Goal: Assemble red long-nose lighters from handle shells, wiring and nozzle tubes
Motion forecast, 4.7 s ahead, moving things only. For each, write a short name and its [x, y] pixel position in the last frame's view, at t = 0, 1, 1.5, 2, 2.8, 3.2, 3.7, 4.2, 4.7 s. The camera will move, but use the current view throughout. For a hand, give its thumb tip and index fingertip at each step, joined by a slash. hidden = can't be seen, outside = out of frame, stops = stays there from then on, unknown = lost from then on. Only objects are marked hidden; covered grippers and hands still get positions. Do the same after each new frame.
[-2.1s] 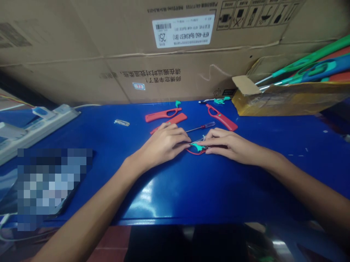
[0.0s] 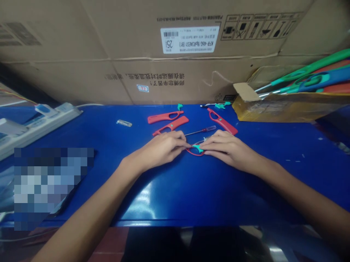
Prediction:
left hand: [185, 148]/[192, 149] [186, 150]/[191, 150] [185, 150]/[190, 149] [185, 150]/[189, 149] [203, 157]/[202, 144] stops
right hand: [206, 154]/[198, 151] [217, 138]/[208, 137] [221, 143]/[210, 141] [220, 145]/[211, 143] [217, 143]/[208, 140] stops

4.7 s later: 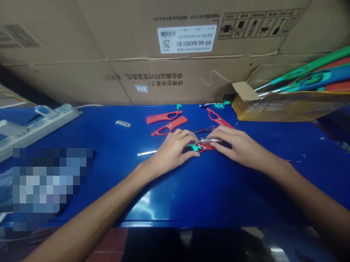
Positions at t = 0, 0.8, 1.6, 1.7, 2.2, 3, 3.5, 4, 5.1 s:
left hand: [201, 156]/[201, 145] [201, 156]/[199, 146] [200, 156]/[198, 147] [200, 156]/[198, 146] [199, 156]/[199, 145] [197, 153]/[202, 145] stops
right hand: [213, 144]/[206, 141] [213, 144]/[206, 142] [213, 143]/[205, 143] [213, 143]/[205, 143] [212, 146]/[206, 143] [215, 147]/[205, 147] [211, 148]/[206, 145] [211, 147]/[198, 144] [212, 147]/[203, 142]

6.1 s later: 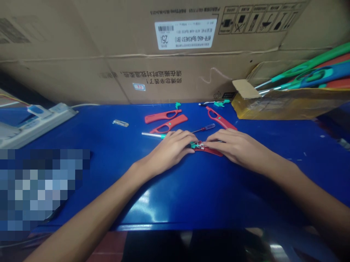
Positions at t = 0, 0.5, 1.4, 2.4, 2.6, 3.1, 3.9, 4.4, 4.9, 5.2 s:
red lighter body with green trigger and metal nozzle: [197, 146] [197, 146] [197, 146] [198, 146] [198, 147] [198, 146] [197, 154] stops
left hand: [195, 152]/[199, 145] [195, 152]/[199, 144] [195, 151]/[200, 145] [195, 152]/[202, 147] [195, 152]/[202, 146] [195, 150]/[201, 146] [194, 155]/[191, 152] [193, 152]/[194, 150] [193, 152]/[195, 152] [195, 164]/[193, 156]
right hand: [216, 146]/[204, 146] [213, 149]/[203, 147] [213, 148]/[203, 147] [212, 149]/[203, 148] [211, 149]/[203, 148] [215, 147]/[202, 146] [209, 154]/[198, 152] [208, 154]/[197, 151] [207, 154]/[199, 151] [208, 154]/[201, 151]

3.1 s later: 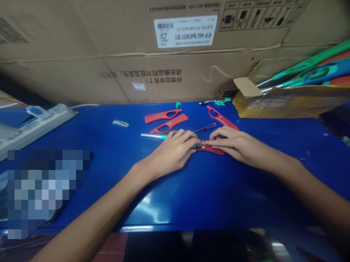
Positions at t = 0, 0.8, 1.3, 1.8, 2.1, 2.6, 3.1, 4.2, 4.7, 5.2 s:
red lighter body with green trigger and metal nozzle: [199, 146] [199, 154] [198, 152] [200, 153] [200, 152] [200, 149] [199, 144] [199, 145] [202, 146] [203, 145]
clear fuel tank: [209, 143] hidden hidden hidden hidden hidden [216, 139] [213, 140] stops
left hand: [196, 150]/[202, 145] [196, 155]/[193, 152] [194, 152]/[195, 150] [194, 152]/[196, 152] [196, 165]/[195, 156] [194, 154]/[192, 150] [190, 149]/[191, 141] [192, 150]/[193, 144] [206, 156]/[205, 143] [203, 153]/[205, 144]
right hand: [216, 147]/[203, 146] [211, 154]/[199, 152] [209, 154]/[198, 151] [209, 154]/[201, 151] [210, 153]/[202, 151] [213, 156]/[201, 147] [228, 139]/[218, 134] [217, 141]/[217, 142] stops

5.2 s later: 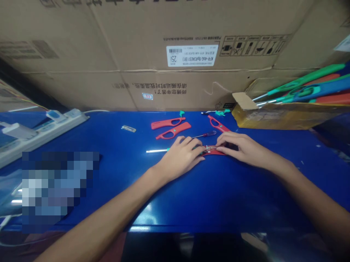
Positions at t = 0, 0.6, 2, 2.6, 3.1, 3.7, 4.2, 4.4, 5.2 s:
red lighter body with green trigger and metal nozzle: [206, 151] [199, 151] [199, 152] [198, 152] [198, 152] [198, 151] [200, 148] stops
red handle cover shell: [220, 126] [226, 129] [210, 149] [208, 149] [208, 149] [207, 147] [210, 146] [208, 142] [208, 148]
left hand: [205, 159]/[207, 150] [188, 140]/[190, 128] [188, 152]/[191, 147] [186, 152]/[186, 150] [185, 152]/[185, 150] [187, 151]/[186, 152] [185, 146]/[187, 147] [191, 151]/[191, 143] [196, 147]/[192, 147]
right hand: [218, 149]/[217, 149] [229, 133]/[228, 126] [221, 155]/[210, 149] [218, 155]/[208, 150] [217, 155]/[207, 149] [217, 152]/[207, 149] [213, 153]/[208, 146] [215, 149]/[209, 142] [213, 157]/[220, 154]

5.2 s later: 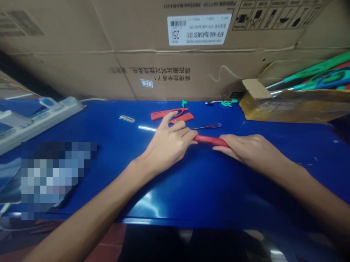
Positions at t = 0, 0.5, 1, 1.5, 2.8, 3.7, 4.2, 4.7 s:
red lighter body with green trigger and metal nozzle: [201, 140] [218, 108] [191, 139] [191, 135] [177, 124] [181, 126] [183, 126] [181, 124]
red handle cover shell: [213, 140] [229, 119] [202, 149] [187, 141] [178, 137] stops
left hand: [197, 140]/[193, 140] [192, 129]/[188, 125] [199, 123]/[205, 139] [208, 135]/[192, 152] [171, 111]/[190, 125] [175, 113]/[195, 128] [177, 113]/[199, 129] [174, 111]/[197, 126]
right hand: [217, 150]/[224, 147] [230, 125]/[229, 141] [207, 155]/[213, 175] unknown

